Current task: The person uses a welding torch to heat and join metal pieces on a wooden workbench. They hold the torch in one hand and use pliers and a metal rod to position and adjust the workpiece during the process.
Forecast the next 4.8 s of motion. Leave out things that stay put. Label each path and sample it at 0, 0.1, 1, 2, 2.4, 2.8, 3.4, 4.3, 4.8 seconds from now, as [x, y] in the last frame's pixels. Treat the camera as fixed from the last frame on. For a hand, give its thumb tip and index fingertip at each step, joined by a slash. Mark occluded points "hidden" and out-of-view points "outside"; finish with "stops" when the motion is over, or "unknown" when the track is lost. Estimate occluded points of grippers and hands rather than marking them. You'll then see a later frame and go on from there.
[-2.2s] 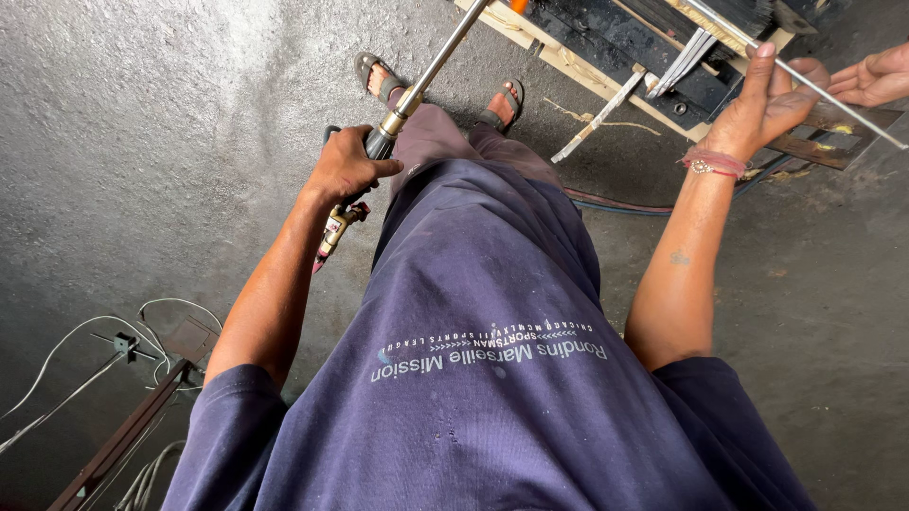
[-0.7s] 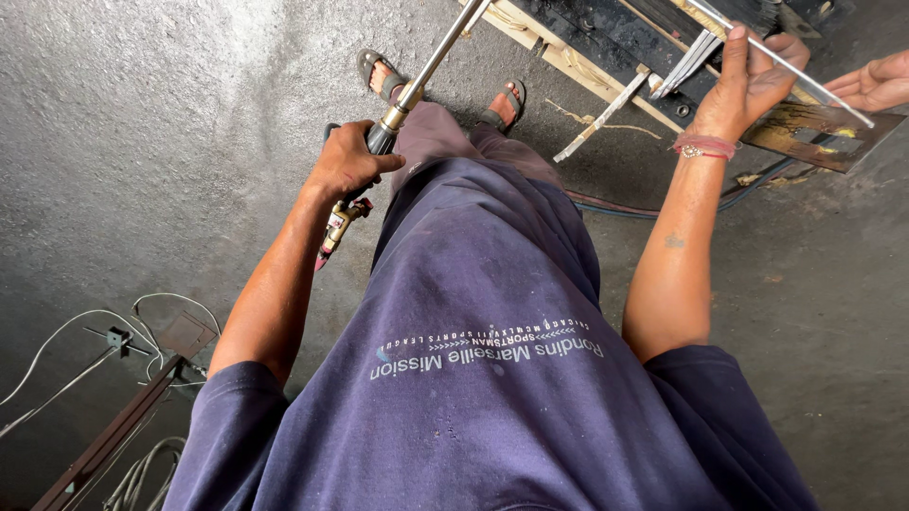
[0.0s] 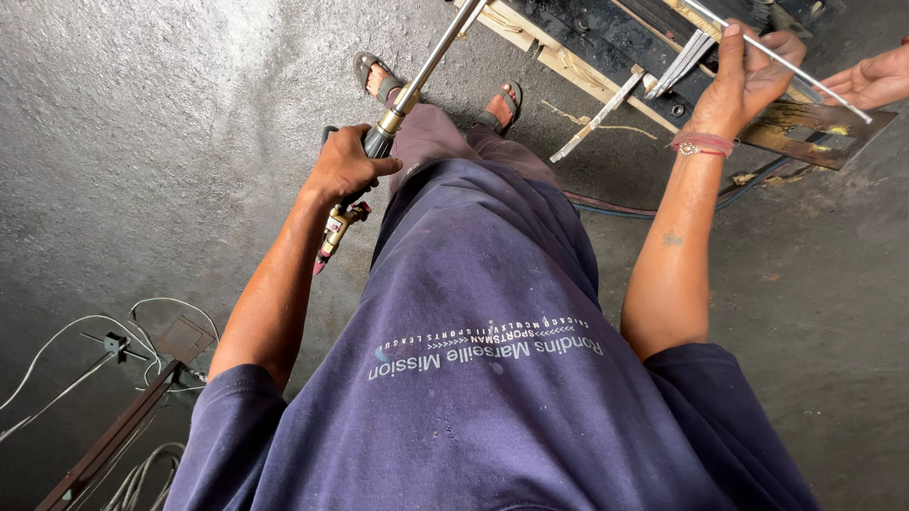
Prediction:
thin metal filler rod: [778, 60] [780, 60] [785, 62] [780, 61] [780, 60] [775, 58] [769, 56] [765, 54] [755, 44]
right hand: [738, 35]/[762, 44] [740, 33]/[763, 43] [743, 34]/[768, 42] [737, 34]/[760, 42] [740, 32]/[758, 44] [730, 29]/[756, 37] [729, 27]/[753, 35] [722, 28]/[745, 31] [710, 23]/[735, 24]

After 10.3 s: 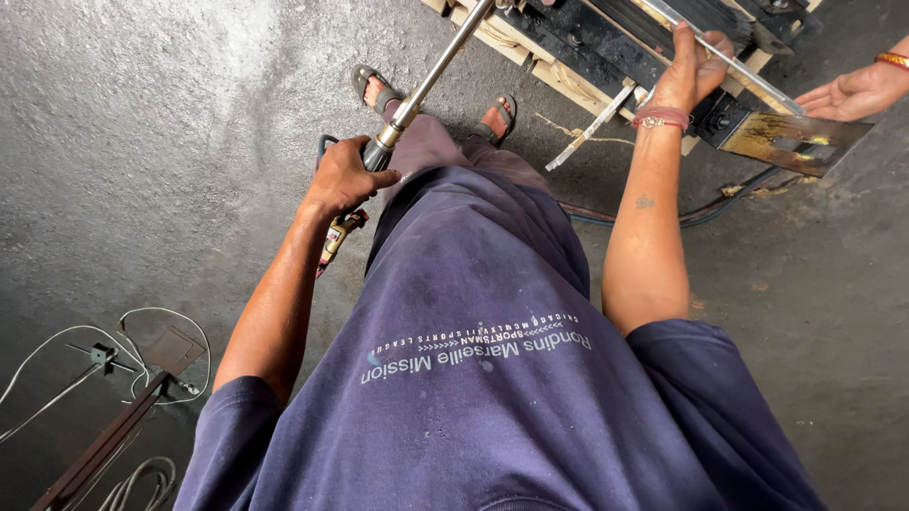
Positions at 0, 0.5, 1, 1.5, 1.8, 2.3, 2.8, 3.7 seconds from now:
gas welding torch: [403, 116] [404, 115] [402, 117] [403, 114] [405, 115] [404, 113] [406, 112] [240, 129]
thin metal filler rod: [719, 54] [721, 52] [720, 49] [717, 51] [709, 45] [708, 49] [708, 47] outside
left hand: [397, 181]/[377, 164] [397, 181]/[376, 166] [398, 181]/[376, 165] [398, 182]/[378, 163] [398, 180]/[377, 163] [398, 178]/[376, 161] [400, 177]/[377, 162] [295, 173]/[275, 168]
right hand: [685, 30]/[705, 33] [685, 24]/[703, 26] [681, 20]/[702, 20] [691, 28]/[703, 35] [685, 24]/[701, 31] [679, 27]/[696, 31] [686, 24]/[701, 28] outside

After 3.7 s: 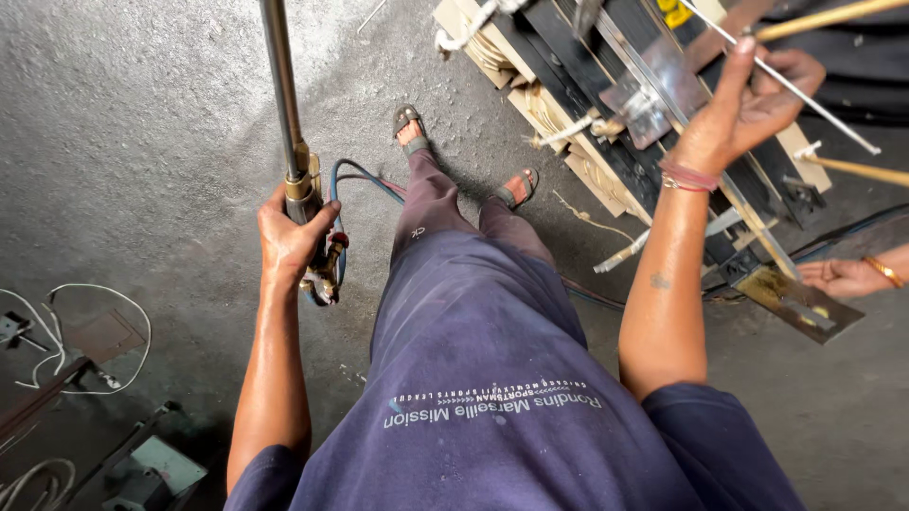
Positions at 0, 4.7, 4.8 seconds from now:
gas welding torch: [295, 153] [335, 140] [343, 136]
right hand: [749, 48]/[767, 63] outside outside

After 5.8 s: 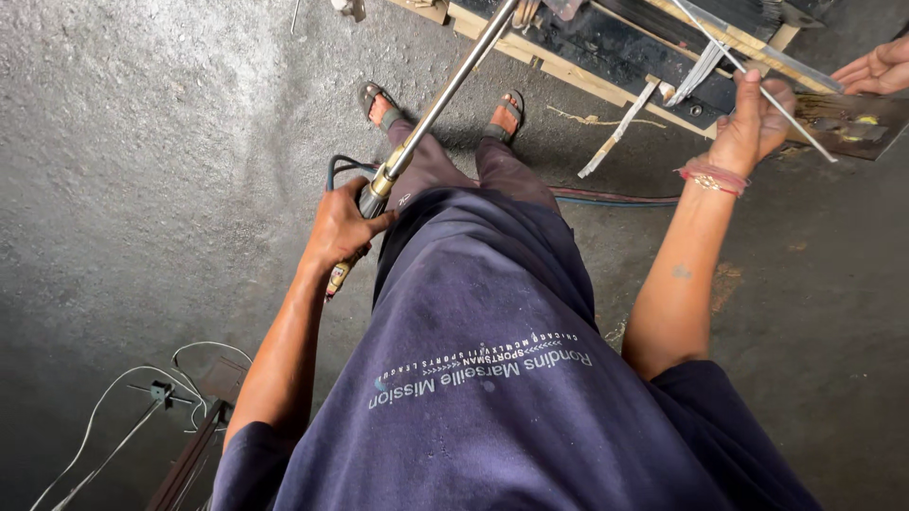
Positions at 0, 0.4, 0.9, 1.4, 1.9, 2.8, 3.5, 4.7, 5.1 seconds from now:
thin metal filler rod: [753, 80] [720, 60] [707, 47] [694, 37] [694, 37] [702, 28] stops
left hand: [394, 220]/[372, 205] [406, 216]/[383, 201] stops
right hand: [752, 78]/[764, 87] [697, 43]/[717, 53] [675, 27]/[694, 34] [669, 24]/[683, 24] [673, 22]/[683, 25] [671, 9]/[680, 16] [672, 8]/[680, 14] [669, 6]/[677, 12] [663, 7]/[675, 12]

